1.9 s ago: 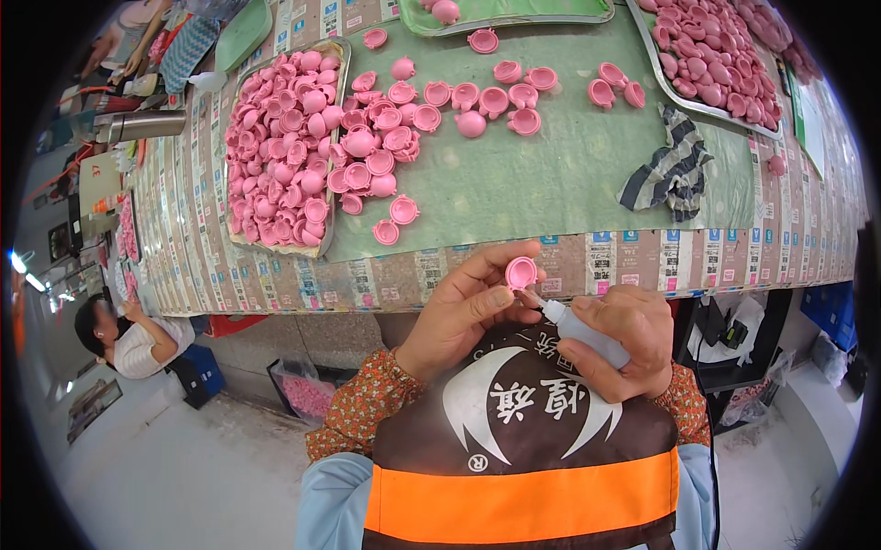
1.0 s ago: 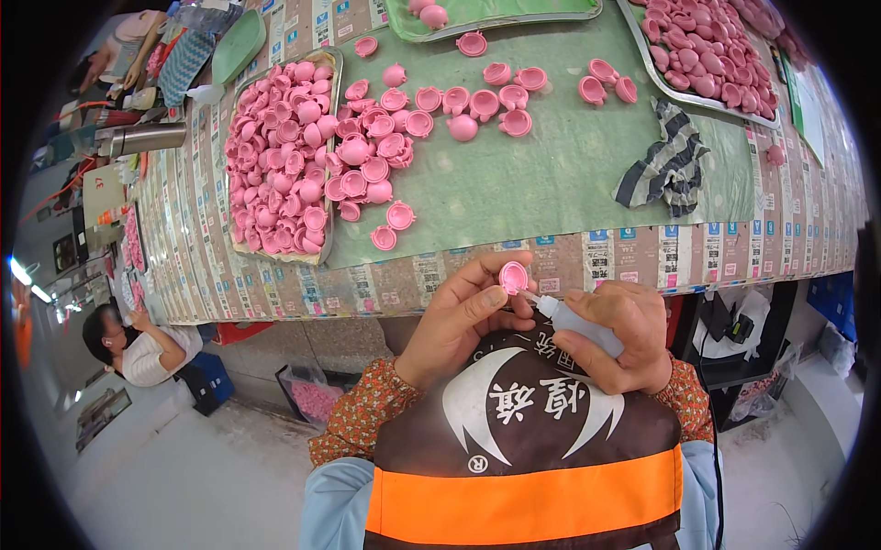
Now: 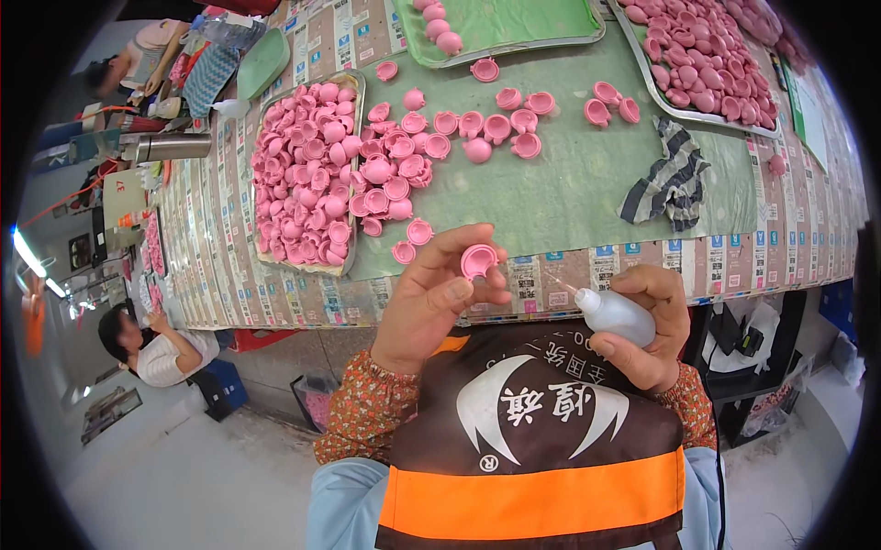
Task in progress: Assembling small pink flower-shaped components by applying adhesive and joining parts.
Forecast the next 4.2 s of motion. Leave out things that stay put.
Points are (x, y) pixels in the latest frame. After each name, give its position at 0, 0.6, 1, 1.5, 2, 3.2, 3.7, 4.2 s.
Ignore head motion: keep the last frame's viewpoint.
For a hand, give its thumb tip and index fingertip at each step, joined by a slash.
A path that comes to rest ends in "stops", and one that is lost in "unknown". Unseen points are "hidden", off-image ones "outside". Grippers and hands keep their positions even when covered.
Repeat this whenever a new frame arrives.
translucent glue bottle: (617, 316) (610, 320) (604, 324) (599, 324) (603, 324) (604, 329) (666, 277) (748, 201)
pink plastic half shell: (479, 263) (513, 265) (524, 278) (529, 284) (527, 285) stops
left hand: (468, 284)/(481, 226) (488, 266)/(527, 241) (501, 276)/(537, 257) (510, 282)/(546, 265) (511, 283)/(542, 267) (513, 286)/(541, 269) (503, 285)/(540, 272) (500, 293)/(536, 268)
right hand: (596, 350)/(621, 281) (594, 353)/(609, 295) (581, 340)/(599, 303) (577, 341)/(588, 305) (581, 342)/(590, 305) (583, 349)/(596, 312) (653, 291)/(668, 240) (740, 195)/(753, 193)

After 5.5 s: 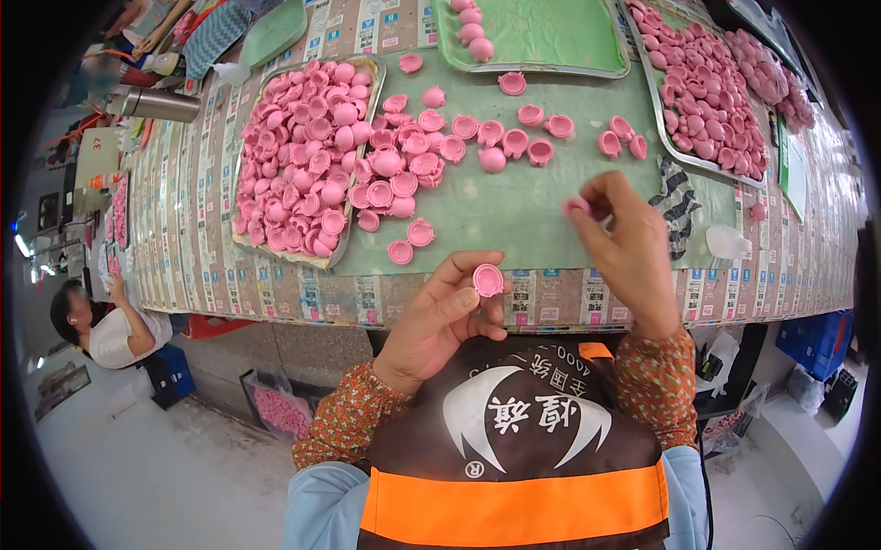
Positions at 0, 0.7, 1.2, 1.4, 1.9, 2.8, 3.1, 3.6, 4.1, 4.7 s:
pink plastic half shell: (489, 280) (495, 291) (511, 298) (520, 305) (527, 316) (522, 312) (520, 313) (520, 327) (514, 324) (512, 335)
pink domed half shell: (577, 208) (574, 250) (576, 252) (556, 291) (538, 317) (527, 312) (526, 314) (525, 328) (519, 325) (515, 336)
left hand: (471, 289)/(493, 257) (481, 304)/(501, 269) (501, 316)/(512, 273) (511, 322)/(518, 282) (524, 336)/(522, 296) (526, 328)/(531, 295) (518, 327)/(520, 293) (514, 343)/(517, 313) (508, 334)/(510, 306) (505, 344)/(507, 319)
right hand: (582, 209)/(594, 201) (584, 265)/(586, 228) (586, 267)/(587, 241) (560, 311)/(566, 276) (539, 339)/(547, 307) (534, 332)/(539, 304) (521, 338)/(535, 294) (524, 342)/(536, 326) (514, 343)/(528, 312) (515, 349)/(524, 330)

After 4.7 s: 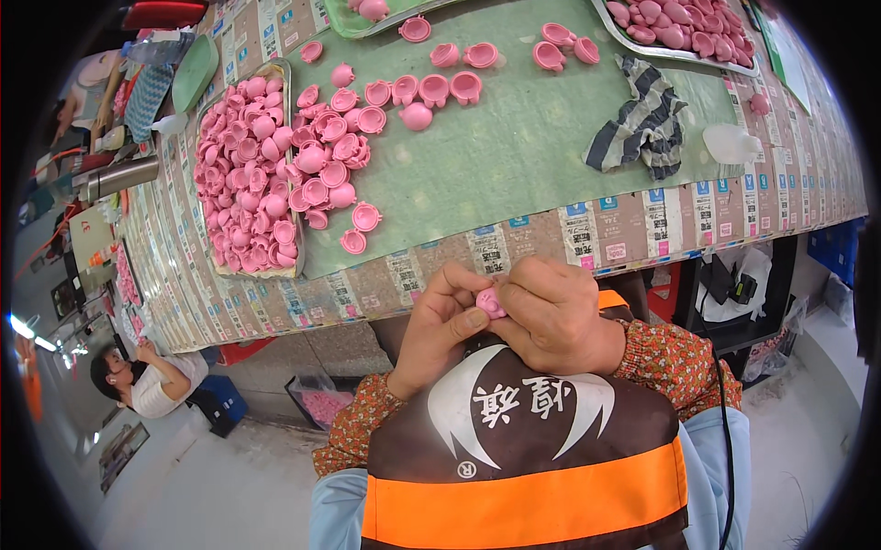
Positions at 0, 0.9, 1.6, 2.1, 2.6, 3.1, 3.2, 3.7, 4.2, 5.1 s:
translucent glue bottle: (730, 144) (730, 144) (730, 144) (730, 144) (730, 144) (730, 144) (730, 144) (730, 144) (740, 146) (578, 211)
pink plastic half shell: (489, 302) (489, 296) (485, 290) (482, 288) (485, 276) (362, 10) outside outside stops
pink domed half shell: (493, 302) (493, 296) (490, 290) (488, 288) (490, 274) (365, 7) outside outside stops
left hand: (482, 313)/(483, 284) (481, 309)/(484, 281) (470, 294)/(476, 266) (466, 295)/(472, 264) (483, 282)/(480, 255) (374, 18)/(354, 5) outside (365, 24)/(355, 19) (333, 148)/(327, 135) (479, 210)/(492, 185)
right hand: (498, 317)/(499, 295) (497, 308)/(505, 297) (486, 310)/(490, 273) (488, 304)/(497, 272) (500, 292)/(501, 261) (646, 202)/(647, 183) (675, 198)/(677, 179) (738, 165)/(770, 153) (725, 137)/(732, 127) (561, 231)/(563, 185)

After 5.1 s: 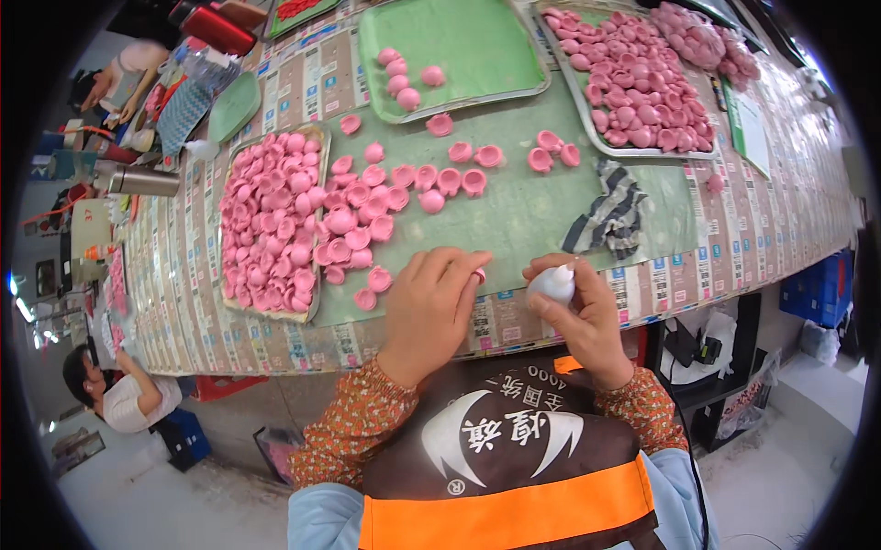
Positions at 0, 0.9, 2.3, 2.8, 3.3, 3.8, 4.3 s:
translucent glue bottle: (552, 286) (519, 309) (404, 356) (352, 415) (372, 408) stops
pink domed half shell: (478, 276) (493, 249) stops
black and yellow lighter: (719, 94) (719, 94) (666, 114) (340, 415) hidden hidden hidden
left hand: (474, 283)/(486, 263) (528, 330)/(525, 296) (427, 358)/(400, 338) (362, 413)/(349, 411) (384, 407)/(373, 405) stops
right hand: (538, 302)/(541, 266) (706, 230)/(718, 216) (675, 124)/(648, 113) (317, 411)/(353, 422) (334, 403)/(349, 393) stops

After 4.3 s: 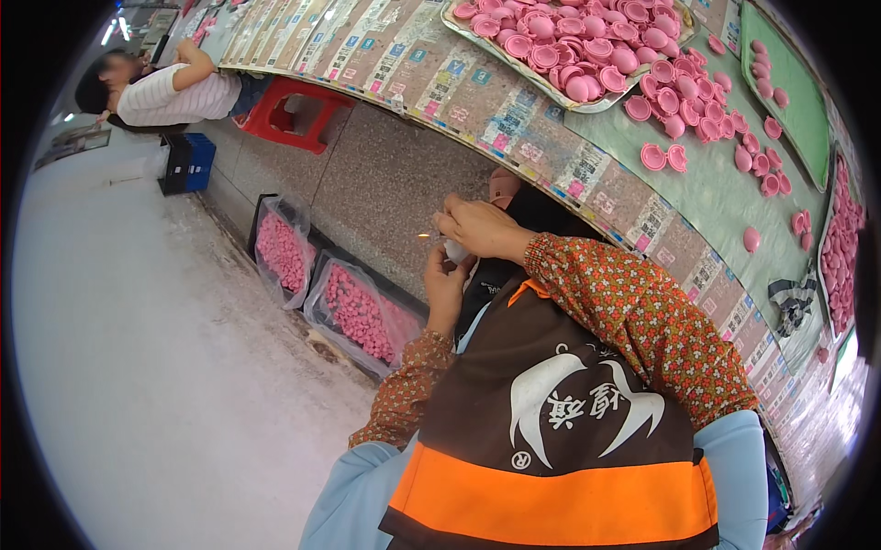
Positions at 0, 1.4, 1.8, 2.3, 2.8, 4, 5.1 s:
translucent glue bottle: (454, 249) (452, 244) (453, 245) (453, 244) (439, 237) (492, 211) (757, 266)
black and yellow lighter: hidden (461, 209) (465, 207) (464, 204) (468, 235) (814, 344) (822, 337)
left hand: (473, 258)/(459, 242) (466, 252)/(457, 238) (465, 253)/(456, 241) (465, 253)/(457, 241) (451, 245)/(445, 231) (504, 226)/(490, 182) (666, 174)/(671, 146)
right hand: (439, 216)/(456, 215) (463, 225)/(466, 208) (467, 222)/(465, 211) (453, 214)/(463, 213) (464, 248)/(475, 241) (812, 341)/(820, 342) (743, 258)/(753, 245)

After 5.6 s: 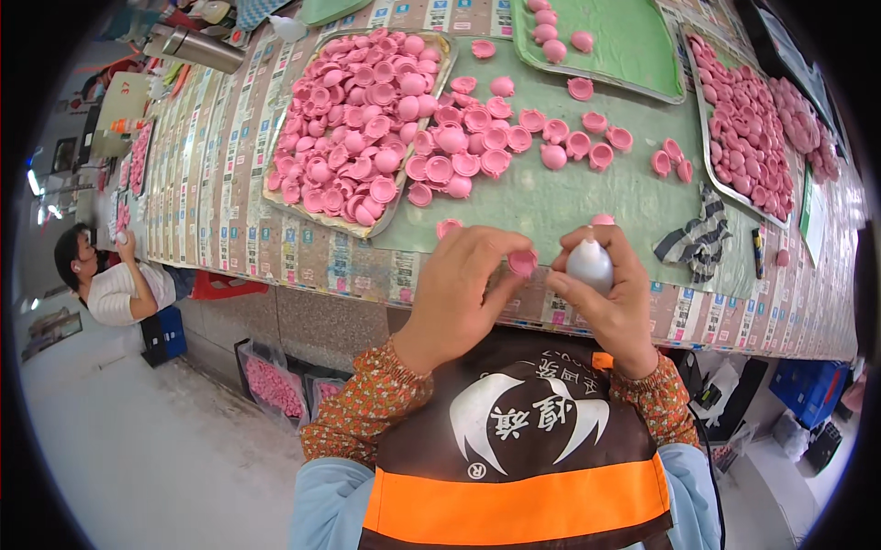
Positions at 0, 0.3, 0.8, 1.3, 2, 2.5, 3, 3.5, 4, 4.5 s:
translucent glue bottle: (589, 267) (577, 293) (579, 295) (591, 309) (575, 347) (568, 345) (564, 342) (581, 335) (588, 332) (588, 338)
pink plastic half shell: (522, 261) (539, 306) (537, 304) (487, 288) (499, 297) (499, 299) (498, 297) (491, 308) (472, 309) (452, 295)
left hand: (515, 271)/(519, 244) (532, 327)/(538, 287) (532, 324)/(538, 280) (470, 299)/(492, 262) (482, 311)/(501, 269) (485, 312)/(500, 273) (486, 311)/(499, 276) (470, 310)/(500, 292) (453, 317)/(476, 288) (438, 312)/(450, 266)
right hand: (555, 280)/(570, 249) (542, 303)/(561, 278) (542, 301)/(563, 278) (574, 330)/(587, 273) (553, 371)/(567, 325) (546, 367)/(561, 325) (543, 360)/(559, 325) (559, 351)/(576, 312) (567, 352)/(585, 308) (568, 363)/(583, 313)

